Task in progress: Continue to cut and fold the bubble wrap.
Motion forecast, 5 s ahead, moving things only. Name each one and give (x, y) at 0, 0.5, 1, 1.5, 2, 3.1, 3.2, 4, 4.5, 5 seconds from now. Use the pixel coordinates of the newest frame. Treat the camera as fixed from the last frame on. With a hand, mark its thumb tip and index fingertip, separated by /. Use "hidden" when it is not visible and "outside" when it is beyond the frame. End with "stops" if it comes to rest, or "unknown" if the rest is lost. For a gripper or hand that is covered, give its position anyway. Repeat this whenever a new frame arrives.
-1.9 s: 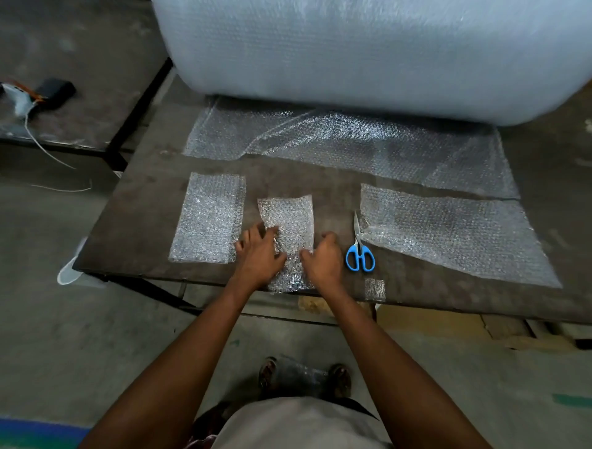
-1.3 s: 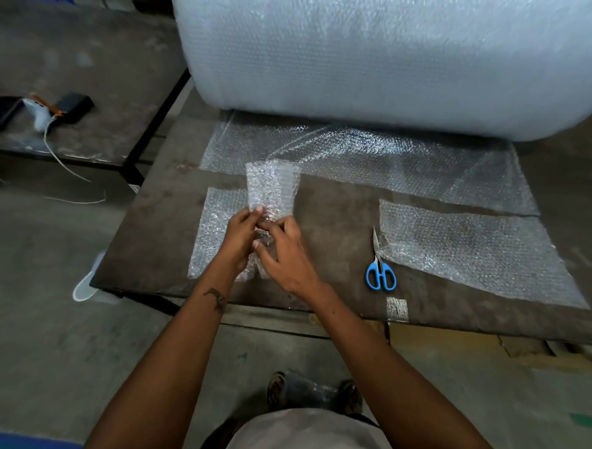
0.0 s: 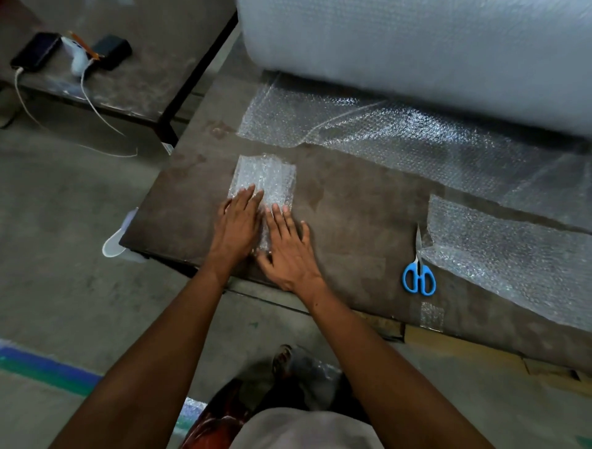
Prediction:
folded bubble wrap piece: (264, 196) (252, 203) (252, 203) (252, 203) (252, 203) (252, 203) (252, 203) hidden hidden hidden
folded bubble wrap piece: (316, 372) (316, 372) (316, 372) (316, 372) (309, 374) (353, 416) (346, 384) (268, 207) (256, 201) (260, 205)
left hand: (258, 207)/(257, 188) (307, 300)/(305, 278) (319, 389)/(317, 371) (306, 380)/(301, 371) (307, 378)/(308, 357) (345, 388)/(343, 362) (337, 361)/(338, 335) (266, 209)/(256, 172) (250, 184)/(257, 161) (270, 188)/(279, 178)
right hand: (259, 244)/(272, 207) (319, 298)/(321, 270) (352, 384)/(346, 357) (332, 383)/(328, 374) (322, 378)/(325, 373) (371, 407)/(375, 377) (360, 390)/(366, 354) (273, 217)/(285, 177) (252, 199)/(269, 170) (272, 206)/(282, 183)

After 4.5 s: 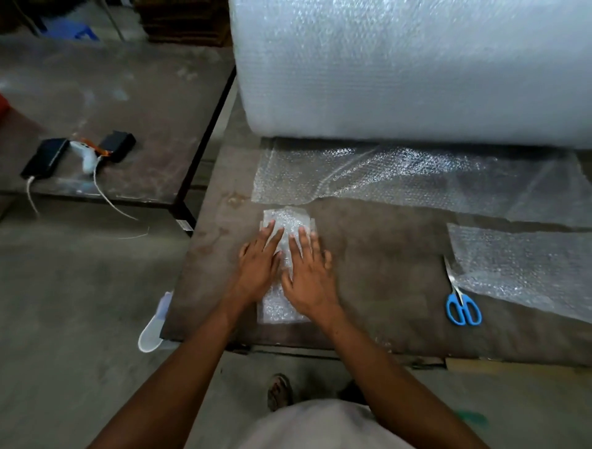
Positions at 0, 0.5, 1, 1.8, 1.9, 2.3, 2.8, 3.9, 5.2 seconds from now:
folded bubble wrap piece: (286, 264) (291, 266) (298, 274) stops
blue-handled scissors: (459, 296) (459, 296) (459, 296) (452, 310) (451, 312) (503, 358) (557, 274) (506, 280) (510, 280)
bubble wrap sheet: (525, 268) (525, 268) (525, 268) (546, 272) (542, 271) (537, 263) (534, 267) (541, 276) (482, 266)
left hand: (279, 248)/(280, 225) (300, 250)/(304, 237) (440, 273)/(429, 260) (473, 270)/(453, 275) (466, 268)/(449, 272) (459, 250)/(449, 251) (456, 270)/(438, 257) (481, 294)/(466, 269) (455, 290)/(438, 282)
right hand: (285, 264)/(295, 233) (305, 267)/(309, 242) (456, 298)/(457, 286) (447, 309)/(458, 282) (460, 314)/(459, 285) (525, 373)/(509, 353) (559, 282)/(561, 268) (507, 287)/(508, 271) (514, 291)/(509, 276)

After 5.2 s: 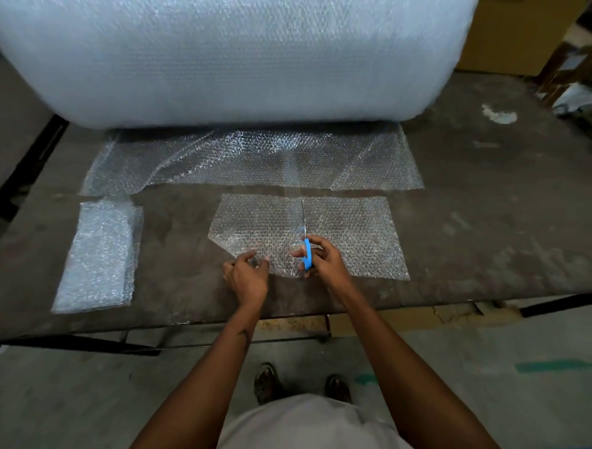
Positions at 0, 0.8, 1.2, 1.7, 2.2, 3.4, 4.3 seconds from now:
blue-handled scissors: (306, 242) (297, 249) (298, 262) (299, 287) (287, 284) (282, 267) (274, 274)
bubble wrap sheet: (310, 234) (306, 237) (307, 230) (306, 229) (304, 228) (297, 230) (293, 232)
left hand: (267, 258)/(256, 252) (261, 256)/(264, 248) (287, 257)/(273, 234) (290, 250)/(284, 239) (284, 246)/(277, 233) (279, 249)/(267, 236) (271, 247)/(259, 230)
right hand: (308, 251)/(306, 239) (299, 256)/(301, 243) (292, 264)/(290, 260) (298, 284)/(288, 289) (290, 281)/(276, 287) (279, 261)/(269, 266) (271, 274)/(266, 275)

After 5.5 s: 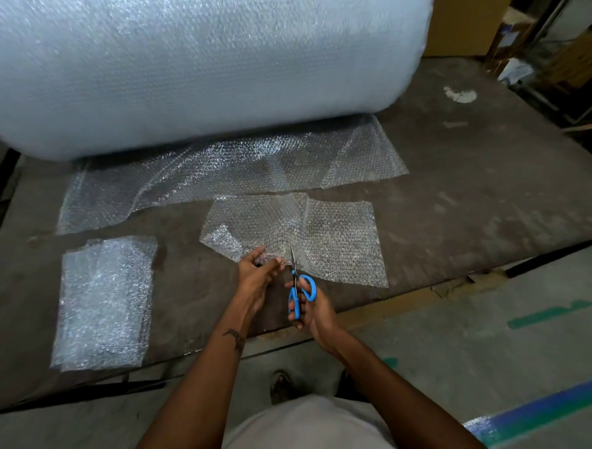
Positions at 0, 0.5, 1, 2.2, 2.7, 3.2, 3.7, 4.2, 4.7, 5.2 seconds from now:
blue-handled scissors: (297, 281) (293, 303) (288, 285) (279, 274) (281, 273) (275, 269) (276, 270) (263, 263) (251, 259) (247, 250)
bubble wrap sheet: (296, 237) (295, 239) (294, 240) (288, 241) (287, 243) (278, 242) (271, 244) (266, 245) (253, 247) (251, 245)
left hand: (280, 259)/(266, 246) (273, 252)/(261, 246) (268, 257)/(255, 246) (265, 266)/(256, 250) (267, 262)/(263, 252) (256, 254)/(243, 242) (235, 269)/(212, 256) (246, 241)/(245, 221) (236, 240)/(229, 217) (239, 252)/(237, 234)
right hand: (301, 279)/(285, 287) (297, 294)/(280, 316) (294, 277)/(275, 293) (273, 272)/(271, 273) (279, 267)/(271, 275) (279, 262)/(264, 276) (278, 263)/(266, 276) (265, 258)/(256, 269) (252, 253)/(244, 264) (244, 245)/(242, 256)

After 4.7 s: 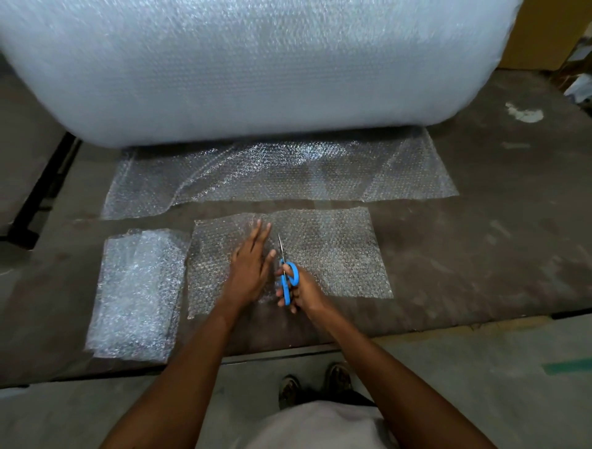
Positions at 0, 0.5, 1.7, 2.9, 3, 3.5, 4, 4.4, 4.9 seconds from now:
blue-handled scissors: (285, 269) (282, 259) (284, 261) (288, 268) (289, 268) (292, 259) (296, 258) (299, 258) (297, 253)
left hand: (272, 248)/(267, 223) (273, 260)/(272, 240) (272, 264)/(275, 247) (281, 220)/(266, 228) (279, 214)/(269, 220) (280, 210)/(279, 213) (275, 231)/(272, 218) (274, 225)/(275, 223) (278, 223)/(277, 210)
right hand: (287, 263)/(276, 274) (279, 254)/(275, 265) (280, 259)/(277, 264) (288, 268)/(282, 270) (288, 263)/(282, 270) (295, 254)/(283, 264) (298, 253)/(286, 263) (306, 255)/(290, 265) (301, 249)/(288, 258)

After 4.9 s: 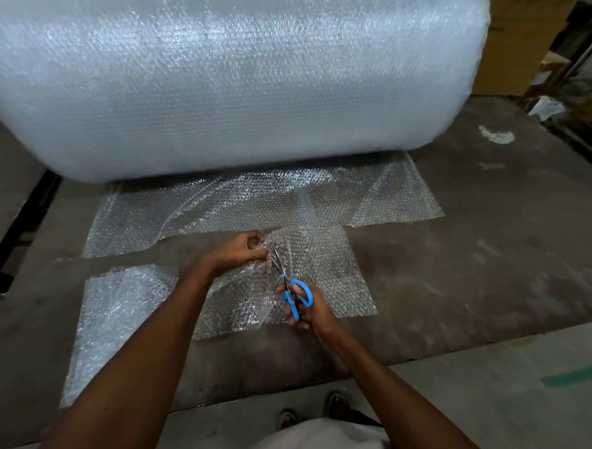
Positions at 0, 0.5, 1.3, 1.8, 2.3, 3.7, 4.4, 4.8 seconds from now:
blue-handled scissors: (289, 284) (281, 277) (274, 272) (272, 277) (272, 272) (345, 255) (390, 257) (403, 257)
bubble wrap sheet: (282, 280) (283, 279) (281, 276) (284, 277) (288, 276) (319, 287) stops
small bubble wrap piece: hidden hidden hidden hidden hidden (272, 272) (304, 280) (321, 279)
left hand: (269, 253)/(267, 240) (267, 260)/(265, 259) (267, 254)/(263, 237) (255, 257)/(256, 248) (256, 263)/(261, 240) (312, 242)/(293, 249) (351, 231)/(332, 245) (351, 227)/(332, 240)
right hand: (293, 280)/(280, 289) (287, 276)/(271, 281) (274, 269)/(265, 271) (268, 279)/(263, 278) (271, 269)/(262, 272) (342, 262)/(348, 253) (392, 272)/(396, 266) (349, 247)/(344, 260)

